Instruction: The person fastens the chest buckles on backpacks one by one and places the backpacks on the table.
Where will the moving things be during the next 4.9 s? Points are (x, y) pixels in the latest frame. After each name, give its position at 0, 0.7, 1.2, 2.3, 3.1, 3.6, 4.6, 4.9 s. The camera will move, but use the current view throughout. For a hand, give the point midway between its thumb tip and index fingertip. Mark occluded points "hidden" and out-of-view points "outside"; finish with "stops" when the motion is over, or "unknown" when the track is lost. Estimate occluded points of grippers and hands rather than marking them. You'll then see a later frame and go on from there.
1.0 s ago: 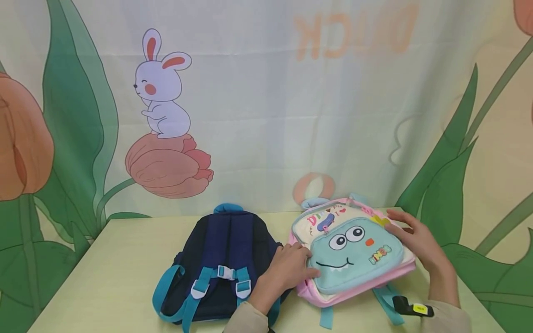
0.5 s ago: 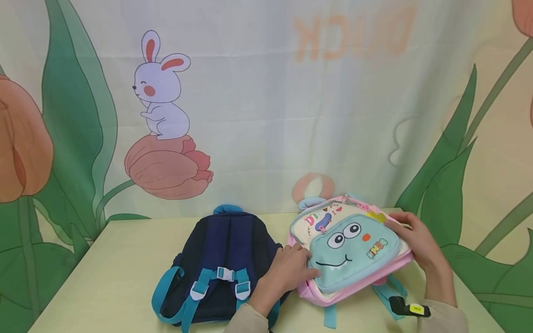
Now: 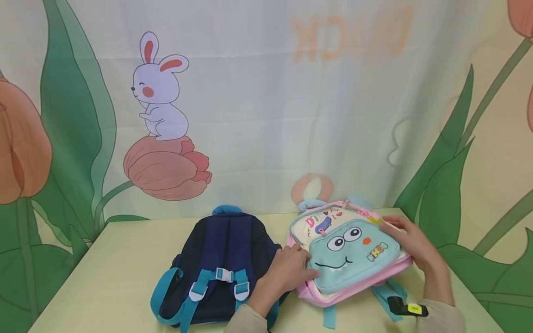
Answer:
pink cartoon backpack with mint straps: (349, 253) (350, 247) (353, 242) (352, 240) (345, 240) (343, 240) (336, 240) (334, 241)
left hand: (310, 259) (313, 261) (321, 264) (334, 264) (320, 249) (321, 227) (313, 218) (311, 217)
right hand: (372, 216) (373, 208) (373, 199) (351, 196) (337, 198) (333, 198) (319, 201) (315, 202)

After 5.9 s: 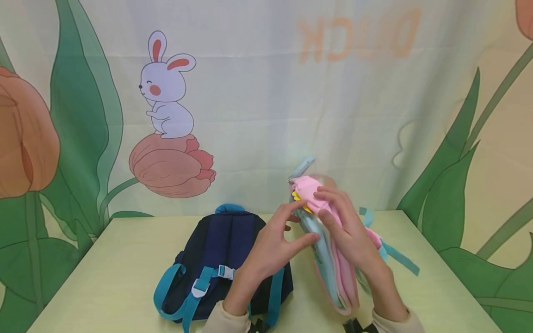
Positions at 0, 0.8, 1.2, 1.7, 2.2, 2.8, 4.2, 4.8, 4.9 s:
left hand: (310, 214) (306, 212) (305, 212) (301, 210) (299, 209) (293, 207) (300, 236) (299, 248) (299, 250)
right hand: (312, 201) (308, 200) (306, 200) (317, 200) (332, 212) (338, 231) (338, 251) stops

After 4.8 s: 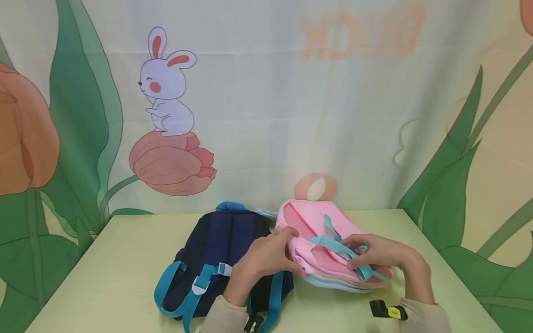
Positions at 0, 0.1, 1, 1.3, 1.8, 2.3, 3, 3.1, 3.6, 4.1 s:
pink cartoon backpack with mint straps: (328, 244) (329, 245) (339, 247) stops
left hand: (299, 246) (299, 248) (301, 261) (299, 262) (310, 251) (327, 243) (347, 242) (349, 242) (347, 244) (342, 247)
right hand: (337, 248) (337, 248) (341, 247) (342, 243) (345, 232) (348, 230) (354, 236) (355, 239) (357, 245) (357, 246)

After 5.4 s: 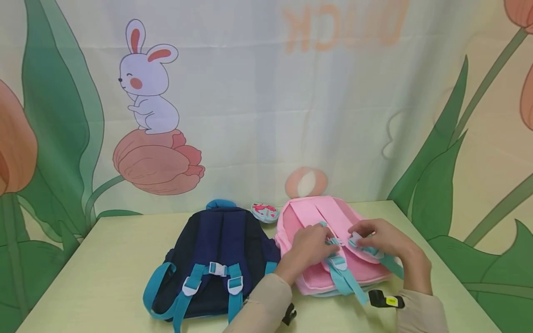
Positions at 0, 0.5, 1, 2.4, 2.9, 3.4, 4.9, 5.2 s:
left hand: (330, 238) (326, 237) (324, 238) (315, 226) stops
right hand: (345, 232) (342, 232) (340, 234) (328, 221) (324, 224) stops

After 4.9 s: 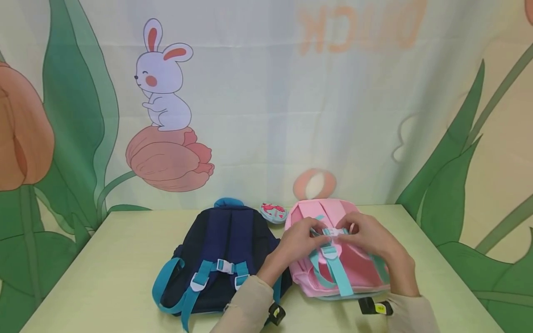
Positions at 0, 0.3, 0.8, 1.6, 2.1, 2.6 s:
left hand: (323, 228) (323, 230) (324, 229) (327, 237) (328, 245) (326, 246)
right hand: (331, 228) (335, 228) (335, 226) (336, 233) (338, 243) (339, 247)

